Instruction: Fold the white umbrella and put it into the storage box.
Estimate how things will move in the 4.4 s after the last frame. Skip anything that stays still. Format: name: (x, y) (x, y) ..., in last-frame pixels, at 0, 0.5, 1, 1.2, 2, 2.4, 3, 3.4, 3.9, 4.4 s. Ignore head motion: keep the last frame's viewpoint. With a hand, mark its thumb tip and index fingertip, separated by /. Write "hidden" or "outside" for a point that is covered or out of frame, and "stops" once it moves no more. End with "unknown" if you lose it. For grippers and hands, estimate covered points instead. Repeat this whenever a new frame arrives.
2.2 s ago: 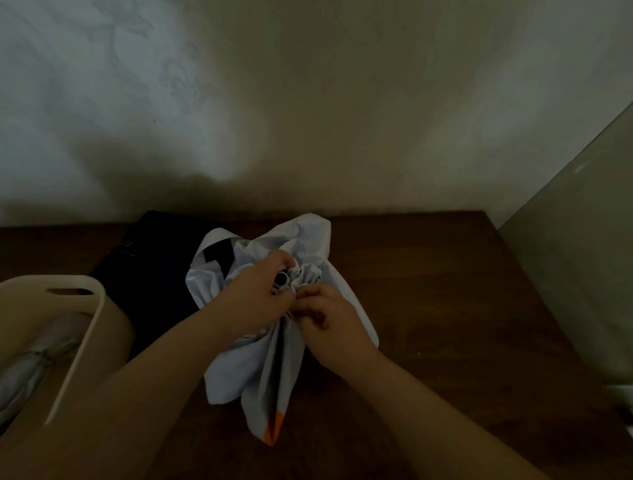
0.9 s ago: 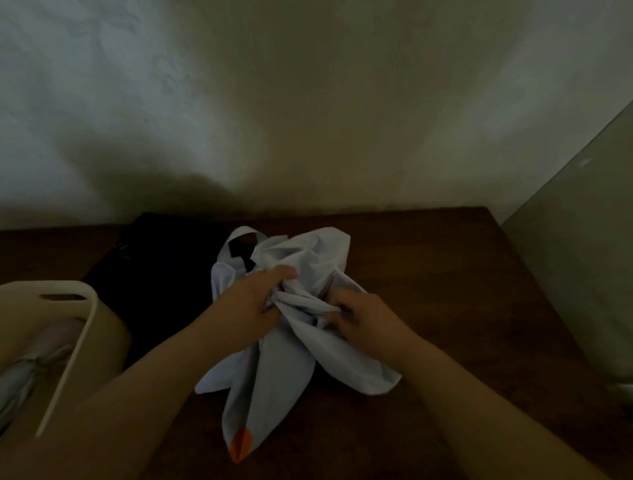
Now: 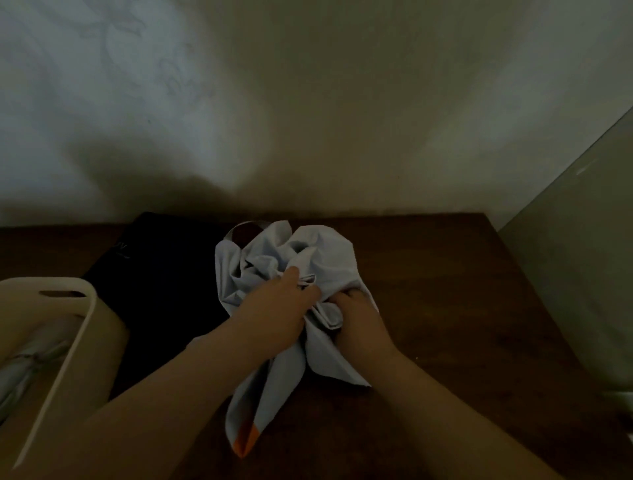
white folding umbrella: (295, 312) (305, 313) (297, 311) (297, 311) (299, 311) (295, 305) (292, 306) (284, 299) (281, 303) (283, 306)
left hand: (309, 305)/(319, 283) (318, 289)/(328, 281) (303, 291)/(309, 285) (307, 289)/(311, 281) (317, 301)/(337, 262) (307, 296)/(312, 266) (309, 283)/(314, 271) (294, 277)/(294, 267) (287, 289)/(293, 268) (294, 290)/(299, 266)
right hand: (323, 308)/(319, 292) (350, 314)/(347, 305) (334, 325)/(354, 305) (349, 335)/(351, 333) (320, 290)/(309, 279) (365, 308)/(361, 292) (357, 326)/(352, 319) (403, 299)/(410, 300) (386, 296)/(371, 300) (385, 296)/(363, 297)

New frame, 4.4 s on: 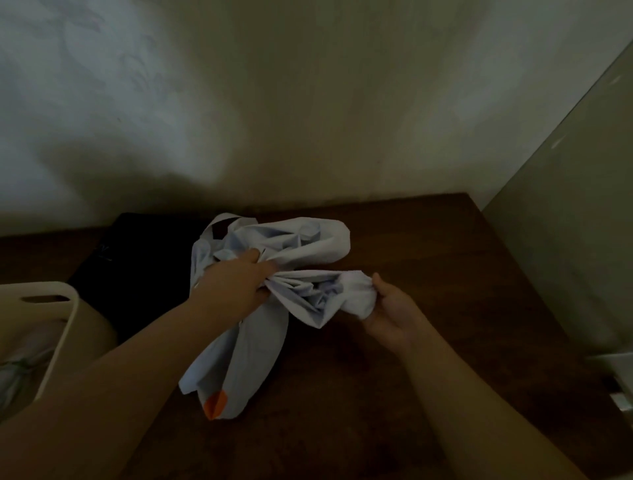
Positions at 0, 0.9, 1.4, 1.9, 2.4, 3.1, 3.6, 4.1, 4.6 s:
white folding umbrella: (267, 294) (272, 289) (273, 290) (274, 290) (272, 295) (276, 291) (276, 290) stops
left hand: (276, 278)/(281, 254) (278, 269)/(277, 262) (284, 274)/(283, 254) (293, 270)/(292, 247) (292, 281)/(298, 268) (294, 263)/(292, 265) (292, 262)/(291, 266) (300, 265)/(296, 270) (297, 265)/(301, 263)
right hand: (367, 278)/(347, 280) (389, 258)/(391, 249) (299, 285)/(293, 274) (297, 277)/(288, 265) (323, 271)/(317, 271) (334, 296)/(333, 287) (351, 302)/(354, 305) (340, 351)/(348, 323) (335, 319)/(341, 307)

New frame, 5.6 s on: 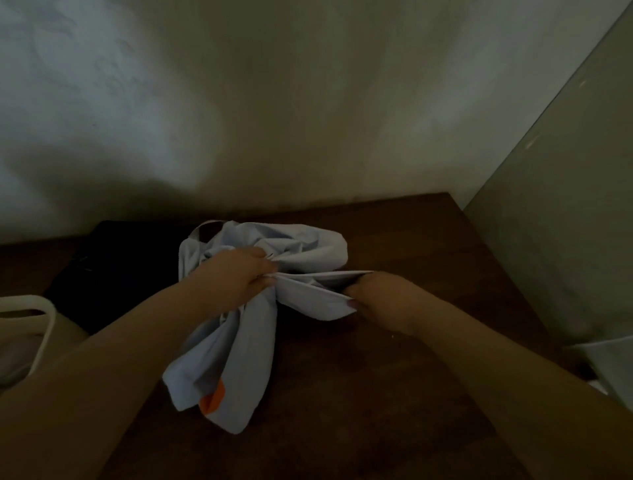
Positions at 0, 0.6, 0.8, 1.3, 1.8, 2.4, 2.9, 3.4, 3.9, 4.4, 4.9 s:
white folding umbrella: (262, 297) (255, 293) (251, 293) (250, 296) (253, 299) (251, 311) (259, 310) (252, 307) (258, 305) stops
left hand: (277, 270)/(278, 272) (264, 270)/(261, 275) (261, 271)/(256, 278) (258, 276)/(260, 282) (263, 280)/(265, 287) (273, 292)/(277, 280) (274, 299)/(301, 276) (261, 292)/(269, 255) (243, 303)/(293, 287) (243, 306)/(277, 285) (239, 306)/(274, 291)
right hand: (347, 303)/(344, 300) (365, 284)/(363, 243) (367, 290)/(363, 291) (334, 309)/(331, 291) (313, 311)/(288, 279) (239, 367)/(248, 306) (287, 304)/(283, 283) (310, 312)/(299, 294) (341, 305)/(354, 282) (370, 284)/(365, 272) (359, 279)/(338, 296)

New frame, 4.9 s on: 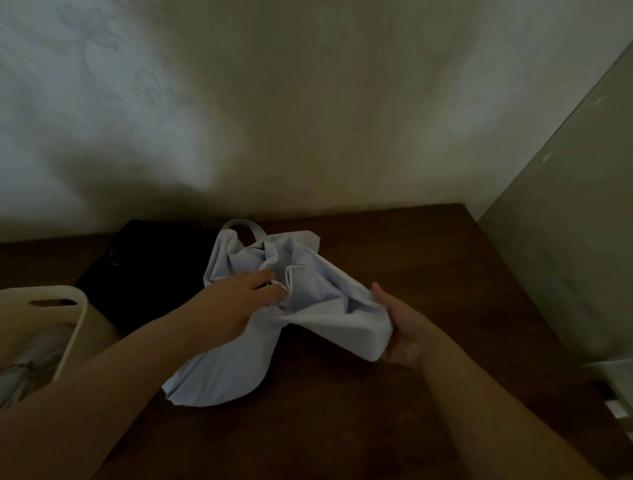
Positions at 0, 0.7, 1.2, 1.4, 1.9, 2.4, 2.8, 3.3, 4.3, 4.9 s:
left hand: (256, 304)/(290, 292) (256, 317)/(290, 304) (253, 309)/(295, 296) (267, 303)/(295, 288) (277, 300)/(294, 276) (277, 287)/(289, 272) (277, 281)/(282, 259) (285, 289)/(292, 266) (292, 292)/(299, 263) (295, 288)/(308, 264)
right hand: (372, 284)/(351, 300) (362, 300)/(369, 303) (375, 316)/(370, 310) (383, 314)/(370, 296) (308, 271)/(305, 266) (309, 296)/(297, 272) (312, 290)/(326, 297) (312, 279)/(309, 274) (310, 293)/(316, 301) (315, 292)/(307, 274)

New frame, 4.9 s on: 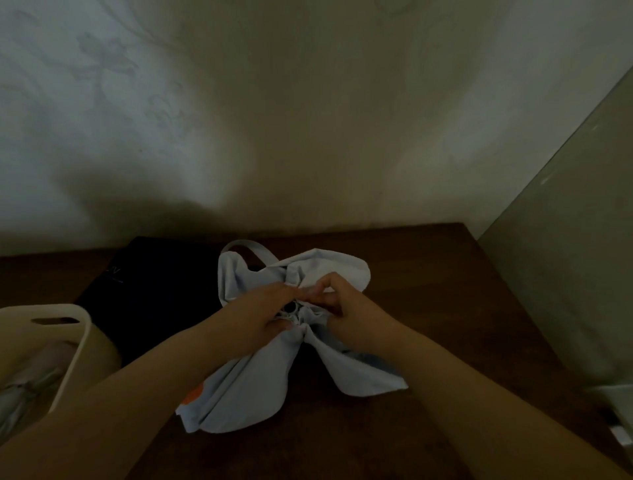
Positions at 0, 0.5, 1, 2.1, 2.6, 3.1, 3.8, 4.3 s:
white folding umbrella: (292, 332) (289, 328) (288, 327) (280, 316) (283, 318) (287, 324) (281, 327) (294, 327)
left hand: (300, 310)/(312, 285) (292, 301)/(310, 277) (298, 309)/(307, 298) (280, 290)/(288, 273) (285, 294)/(293, 276) (290, 305)/(297, 292) (300, 315)/(303, 310) (289, 325)/(304, 318)
right hand: (320, 315)/(312, 297) (353, 314)/(347, 319) (370, 363)/(371, 345) (398, 314)/(387, 301) (379, 326)/(380, 285) (341, 345)/(336, 302) (277, 354)/(271, 350) (343, 300)/(329, 279)

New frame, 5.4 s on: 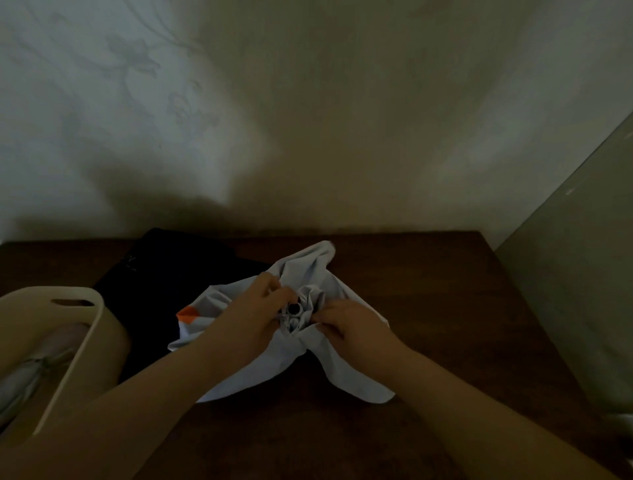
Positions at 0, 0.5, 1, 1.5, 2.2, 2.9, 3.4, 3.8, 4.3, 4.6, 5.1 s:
left hand: (274, 324)/(293, 303) (284, 303)/(298, 277) (298, 326)/(312, 295) (291, 329)/(307, 319) (291, 309)/(295, 274) (292, 301)/(301, 283) (298, 303)/(311, 278) (298, 304)/(317, 282) (301, 307)/(316, 282) (302, 305)/(322, 279) (297, 297)/(308, 266)
right hand: (318, 319)/(306, 317) (316, 318)/(302, 312) (317, 317)/(303, 308) (321, 309)/(312, 309) (374, 354)/(362, 343) (362, 324)/(361, 325) (313, 305)/(322, 305) (317, 310)/(316, 303) (313, 297)/(315, 298) (327, 308)/(314, 300) (351, 308)/(347, 289)

